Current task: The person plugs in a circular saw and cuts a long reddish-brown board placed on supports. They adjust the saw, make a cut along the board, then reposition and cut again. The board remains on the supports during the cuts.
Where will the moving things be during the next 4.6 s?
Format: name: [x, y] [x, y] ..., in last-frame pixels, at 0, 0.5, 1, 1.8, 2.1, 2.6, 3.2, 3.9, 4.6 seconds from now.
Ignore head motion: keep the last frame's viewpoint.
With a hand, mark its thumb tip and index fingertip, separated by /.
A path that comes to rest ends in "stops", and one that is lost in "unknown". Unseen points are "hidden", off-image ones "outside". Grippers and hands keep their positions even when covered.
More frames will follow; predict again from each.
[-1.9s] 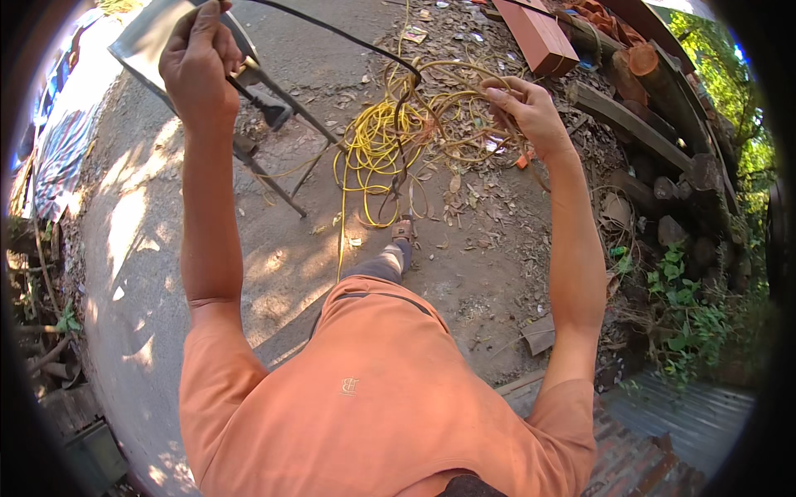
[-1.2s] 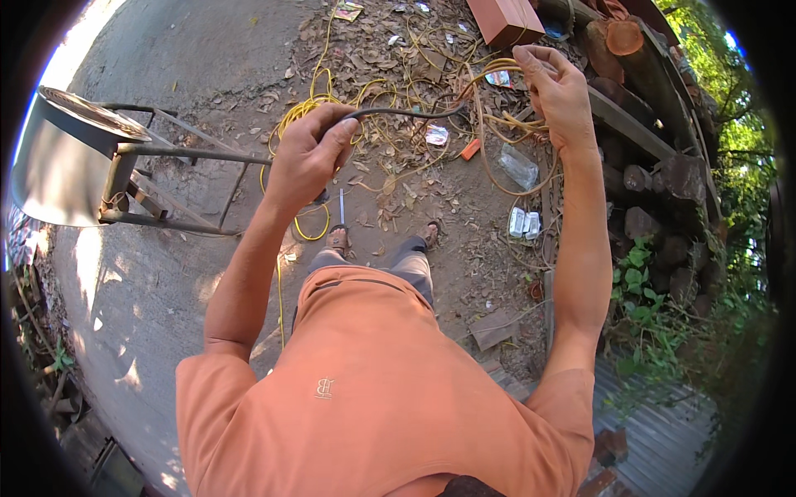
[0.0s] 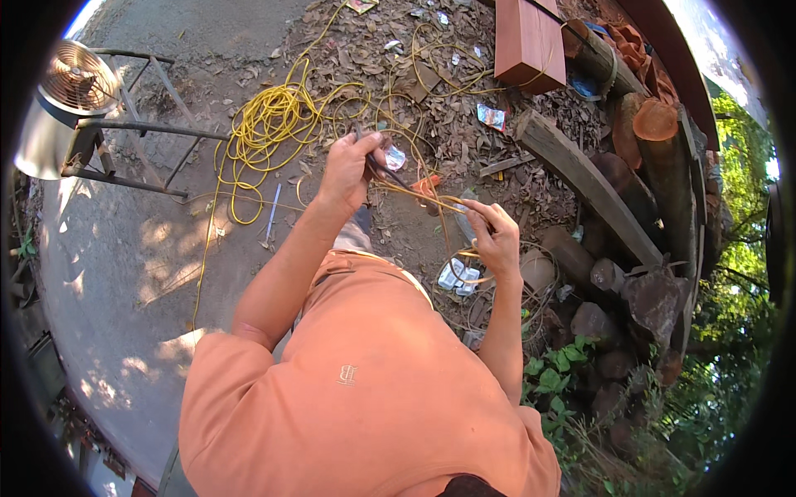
black power cord with plug: [383, 171] [261, 113] [236, 462] [398, 278] [406, 238] [452, 219] [437, 205] [454, 239] [441, 194]
orange power strip: [425, 185] [425, 185] [425, 185] [416, 192] [417, 189] [492, 177] [479, 215] [476, 208] [459, 188]
yellow extension cord: [454, 205] [415, 175] [377, 178] [368, 149] stops
left hand: [374, 135]/[381, 137] [194, 68]/[220, 55] unknown
right hand: [471, 214]/[469, 202] [445, 171]/[443, 166] [393, 173]/[395, 165] [424, 201]/[419, 189] [421, 202]/[419, 192] [501, 177]/[457, 174] [491, 204]/[445, 198] [478, 195]/[454, 190] [455, 177]/[437, 172]

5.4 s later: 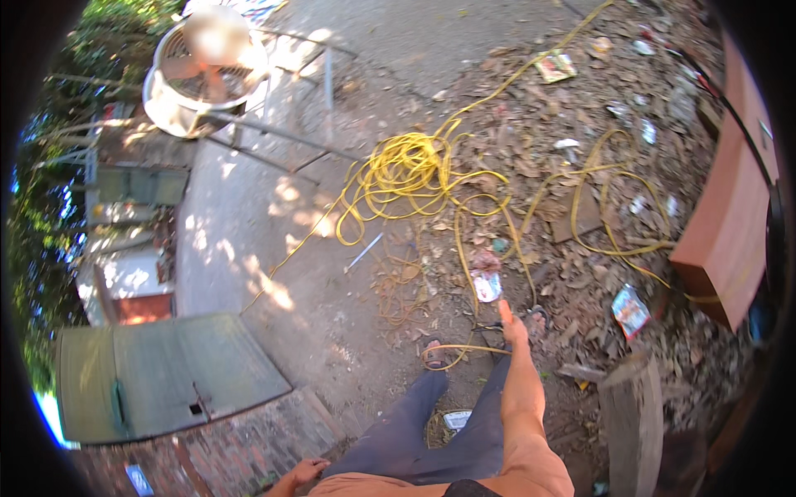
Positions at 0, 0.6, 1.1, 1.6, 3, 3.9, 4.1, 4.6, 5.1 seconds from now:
orange power strip: [505, 313] [528, 304] [528, 304] [528, 304] [528, 304] hidden hidden hidden hidden
left hand: [326, 462]/[327, 467] [353, 438]/[356, 440] [391, 355]/[394, 354] [393, 336]/[395, 340] [455, 267]/[454, 270] [535, 238]/[523, 247] [597, 176]/[588, 184] [601, 209]/[589, 215] [676, 203]/[666, 210]
right hand: [500, 321]/[508, 318] [538, 326]/[541, 320] [603, 335]/[601, 331] [594, 362]/[595, 356] [558, 420]/[559, 414] [602, 408]/[601, 404] [642, 400]/[640, 396] [669, 402]/[667, 398] [677, 436]/[675, 432]

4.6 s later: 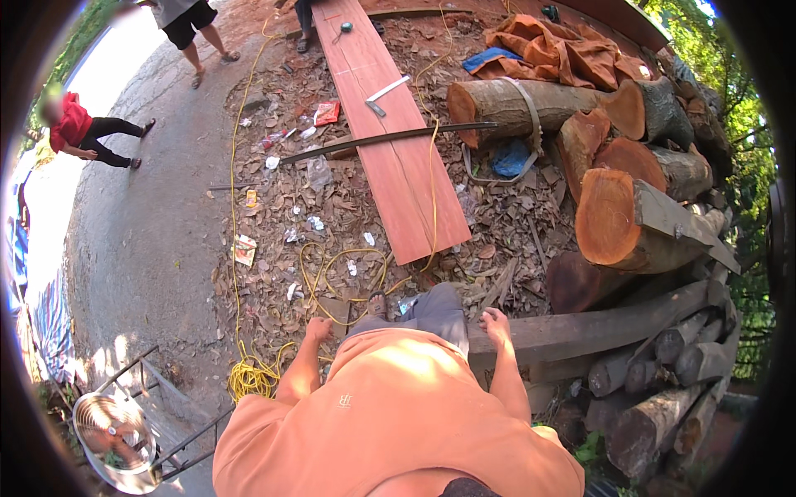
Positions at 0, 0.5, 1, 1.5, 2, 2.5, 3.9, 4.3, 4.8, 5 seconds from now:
left hand: [330, 317]/[331, 325] [354, 263]/[355, 271] [461, 218]/[454, 224] [436, 215]/[433, 225] [449, 130]/[449, 137] [455, 146]/[455, 156] outside/[465, 5] [449, 55]/[445, 63] outside outside
right hand: [484, 314]/[485, 309] [530, 296]/[529, 294] [558, 244]/[554, 240] [584, 185]/[579, 183] [585, 153]/[582, 153] [572, 146]/[569, 150] [567, 52]/[567, 57] [552, 63]/[552, 68] [541, 20]/[540, 25] [551, 4]/[550, 8]

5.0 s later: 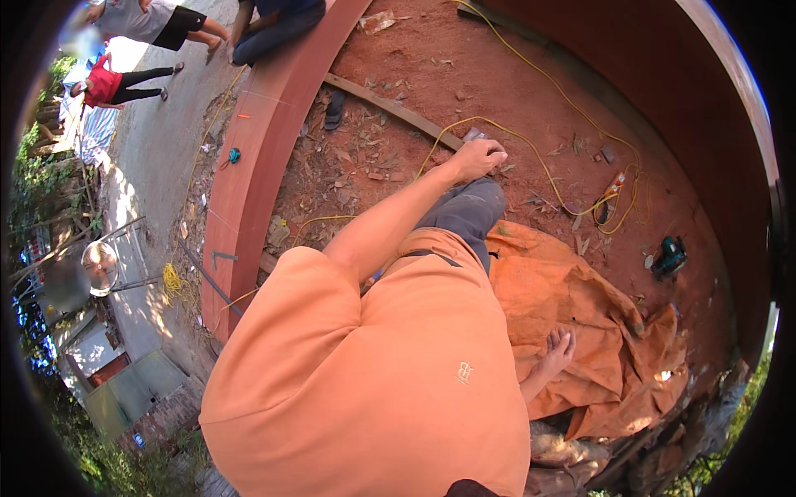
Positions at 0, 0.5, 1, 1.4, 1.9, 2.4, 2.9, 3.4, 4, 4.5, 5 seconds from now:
teal circular saw: [669, 256] [669, 256] [669, 256] [669, 256] [669, 256] [669, 256] [685, 255] [688, 222] [659, 191] [643, 122] [661, 157]
left hand: [499, 157]/[497, 160] [438, 167]/[429, 171] [671, 139]/[665, 141] [565, 143]/[558, 149] [637, 319]/[622, 329] [633, 353]/[621, 361] [610, 325]/[602, 330] [613, 263]/[610, 264] [676, 253]/[673, 241] [542, 249]/[541, 263] [435, 216]/[445, 218]
right hand: [564, 335]/[566, 330] [574, 317]/[577, 313] [620, 319]/[616, 318] [647, 293]/[643, 291] [636, 265]/[635, 269] [649, 266]/[645, 272] [689, 260]/[688, 261] [696, 239]/[696, 237] [689, 213]/[689, 214] [651, 126]/[653, 130] [664, 154]/[665, 160]

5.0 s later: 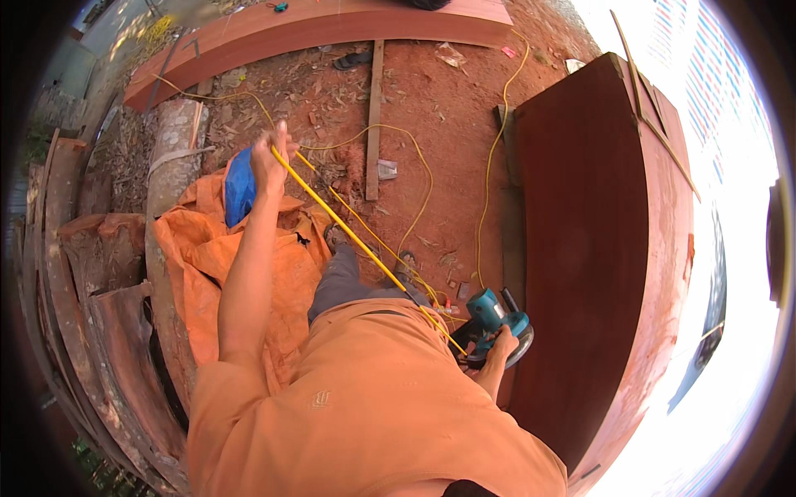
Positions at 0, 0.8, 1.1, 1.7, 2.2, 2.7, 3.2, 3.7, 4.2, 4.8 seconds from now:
teal circular saw: [498, 326] [435, 285] [413, 231] [371, 135] [340, 132] [322, 145] [354, 139] [369, 113] [352, 104] [353, 112]
left hand: [281, 122]/[287, 140] [110, 57]/[129, 61] [81, 106]/[83, 107] [96, 38]/[88, 47] [111, 26]/[100, 29] [135, 14]/[139, 20] [196, 57]/[194, 71] [204, 100]/[198, 108] [228, 102]/[224, 112] [241, 94]/[230, 107]
right hand: [502, 325]/[498, 330] [423, 286]/[420, 291] [406, 233]/[403, 238] [368, 138]/[366, 143] [337, 132]/[332, 137] [320, 141]/[315, 145] [343, 133]/[340, 138] [362, 112]/[361, 116] [348, 102]/[351, 106] [348, 111]/[349, 116]

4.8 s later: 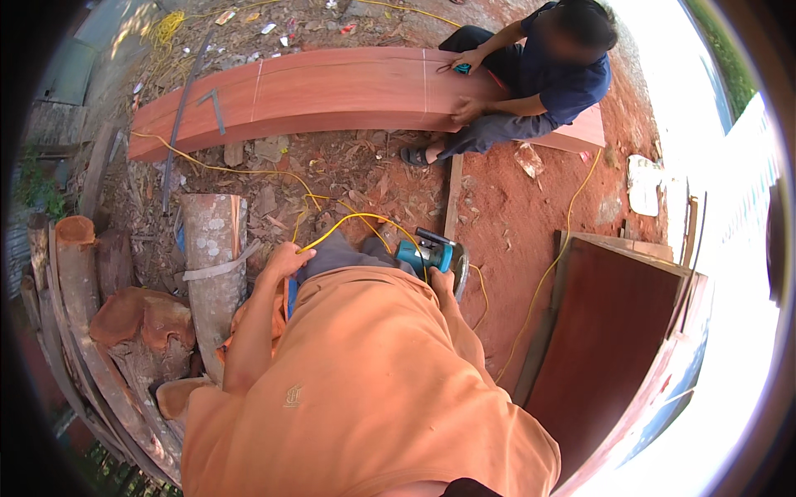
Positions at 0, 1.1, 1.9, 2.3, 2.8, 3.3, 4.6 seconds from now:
teal circular saw: [433, 258] [428, 217] [404, 128] [398, 131] [394, 129] [403, 132] [403, 157]
left hand: [313, 255]/[298, 264] [292, 284]/[283, 290] [400, 148]/[392, 147] [359, 149]/[362, 156] [347, 139]/[352, 142] [409, 83]/[396, 91] [400, 124]/[389, 134]
right hand: [431, 269]/[431, 273] [427, 227]/[432, 231] [394, 149]/[402, 152] [372, 132]/[384, 135] [369, 126]/[379, 125] [370, 144]/[385, 138] [377, 191]/[384, 178]

